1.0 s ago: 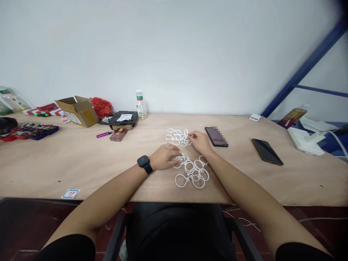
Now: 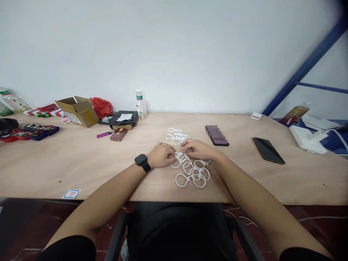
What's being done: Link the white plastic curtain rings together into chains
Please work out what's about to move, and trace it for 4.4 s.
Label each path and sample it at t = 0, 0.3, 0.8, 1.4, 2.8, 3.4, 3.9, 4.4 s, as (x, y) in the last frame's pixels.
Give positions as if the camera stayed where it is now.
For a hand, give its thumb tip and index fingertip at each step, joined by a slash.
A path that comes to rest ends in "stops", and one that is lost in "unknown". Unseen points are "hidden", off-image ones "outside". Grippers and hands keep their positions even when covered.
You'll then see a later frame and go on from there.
white plastic curtain ring: hidden (181, 156) (183, 148) (179, 146) (182, 144) hidden hidden hidden
white plastic curtain ring: hidden hidden hidden hidden (174, 154) (173, 147) (173, 147) (183, 143)
left hand: (176, 158)/(174, 159) (175, 158)/(172, 158) (178, 157)/(173, 153) (177, 147)/(176, 147) (178, 156)/(178, 150) (179, 152)/(178, 143) (179, 152)/(179, 142) (172, 156)/(173, 155)
right hand: (190, 154)/(183, 155) (185, 156)/(181, 155) (183, 144)/(183, 145) (181, 143)/(178, 142) (183, 142)/(180, 141) (179, 145)/(176, 144) (179, 144)/(177, 145) (185, 139)/(184, 138)

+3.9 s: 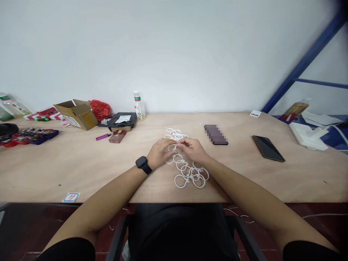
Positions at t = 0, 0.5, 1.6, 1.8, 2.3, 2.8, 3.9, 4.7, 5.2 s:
white plastic curtain ring: (172, 147) (182, 143) hidden hidden hidden hidden hidden hidden hidden
white plastic curtain ring: (170, 159) (170, 158) (173, 148) (182, 143) hidden hidden hidden hidden hidden
white plastic curtain ring: (178, 159) (178, 159) (178, 159) (178, 159) (175, 154) (173, 152) (172, 147) (176, 153) (182, 143)
white plastic curtain ring: (181, 165) (181, 165) (181, 165) (181, 165) (179, 161) (170, 156) (171, 155) (169, 154) (169, 151)
left hand: (178, 152)/(178, 142) (171, 157)/(173, 156) (175, 148)/(176, 143) (174, 150)/(177, 144) (176, 156)/(174, 157) (175, 156)/(172, 151) (176, 150)/(176, 144) (176, 150)/(176, 150) (174, 147)/(172, 142)
right hand: (178, 144)/(176, 145) (185, 139)/(183, 138) (178, 145)/(176, 147) (185, 139)/(183, 136) (182, 141)/(178, 141) (179, 153)/(174, 151) (178, 147)/(174, 143) (177, 148)/(177, 150) (184, 138)/(182, 137)

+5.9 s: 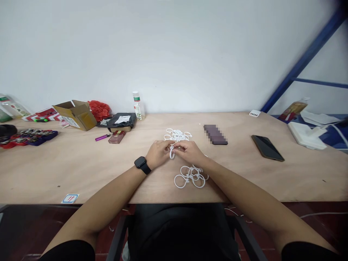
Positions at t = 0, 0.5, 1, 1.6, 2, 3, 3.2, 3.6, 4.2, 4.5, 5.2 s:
white plastic curtain ring: (172, 152) (176, 149) (175, 151) (175, 151) (173, 149) (185, 140) hidden hidden hidden hidden hidden
white plastic curtain ring: hidden hidden hidden hidden hidden hidden hidden (204, 159) (186, 152) (182, 150) (179, 151)
left hand: (174, 151)/(175, 144) (173, 148)/(176, 146) (173, 148)/(173, 149) (173, 147)/(173, 149) (172, 145)/(172, 146) (192, 194)/(203, 173) (194, 196)/(203, 184) (187, 179)/(184, 173) (185, 162)/(176, 160) (180, 153)/(176, 150) (177, 150)/(175, 152)
right hand: (173, 150)/(172, 149) (177, 146)/(174, 147) (176, 148)/(174, 149) (177, 147)/(174, 149) (176, 145)/(174, 147) (186, 136)/(185, 131) (186, 136)/(184, 133) (200, 149)/(195, 149) (188, 150)/(188, 151) (182, 148)/(182, 149) (178, 148)/(177, 150)

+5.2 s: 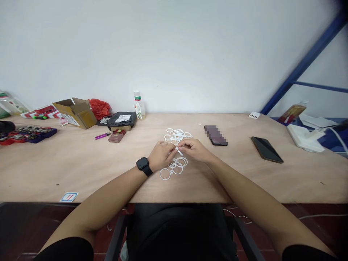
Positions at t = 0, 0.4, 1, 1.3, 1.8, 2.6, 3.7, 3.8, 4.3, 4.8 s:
white plastic curtain ring: (179, 151) (179, 148) (182, 144) hidden hidden hidden hidden hidden hidden hidden
white plastic curtain ring: hidden hidden (172, 161) (172, 155) (172, 148) (175, 150) hidden hidden hidden hidden
white plastic curtain ring: hidden hidden hidden hidden hidden hidden (176, 157) (177, 155) (177, 147) (176, 149)
left hand: (178, 150)/(175, 152) (177, 148)/(175, 151) (170, 155)/(172, 155) (171, 149)/(171, 151) (171, 145)/(173, 145) (176, 147)/(177, 146) (179, 162)/(178, 157) (178, 161)/(178, 155) (176, 148)/(175, 150) (176, 150)/(176, 151)
right hand: (178, 148)/(177, 150) (178, 147)/(177, 148) (184, 141)/(182, 138) (179, 146)/(177, 145) (178, 149)/(175, 148) (179, 145)/(175, 145) (178, 160)/(179, 159) (179, 159)/(180, 159) (177, 151)/(177, 151) (177, 148)/(174, 148)

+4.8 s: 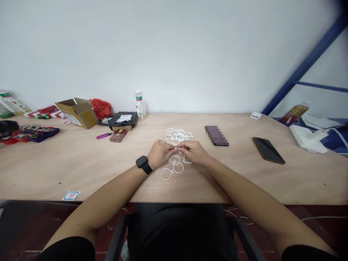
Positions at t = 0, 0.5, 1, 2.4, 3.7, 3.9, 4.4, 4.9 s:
white plastic curtain ring: (188, 159) (188, 159) (188, 159) (180, 154) hidden hidden hidden hidden
white plastic curtain ring: (175, 160) (175, 160) (175, 160) (175, 160) (175, 148) stops

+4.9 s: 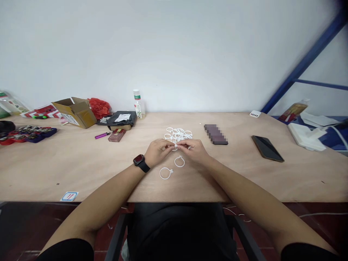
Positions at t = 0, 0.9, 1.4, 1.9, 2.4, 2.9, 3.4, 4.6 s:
white plastic curtain ring: (175, 147) (175, 147) (181, 143) hidden hidden hidden hidden hidden
white plastic curtain ring: (179, 162) (179, 162) (176, 161) (173, 149) (175, 153) (175, 147) (184, 140) hidden
white plastic curtain ring: (165, 173) (165, 173) (165, 173) (165, 173) (165, 173) (165, 173) (165, 173) (173, 156)
left hand: (176, 147)/(176, 147) (176, 147)/(175, 146) (174, 157)/(173, 159) (172, 145)/(171, 147) (177, 149)/(175, 150) (176, 148)/(176, 142) (167, 168)/(170, 165) (176, 152)/(174, 153)
right hand: (177, 146)/(175, 146) (178, 146)/(176, 145) (183, 141)/(181, 140) (179, 148)/(175, 145) (177, 149)/(175, 148) (179, 144)/(177, 146) (187, 137)/(183, 136) (175, 151)/(175, 152)

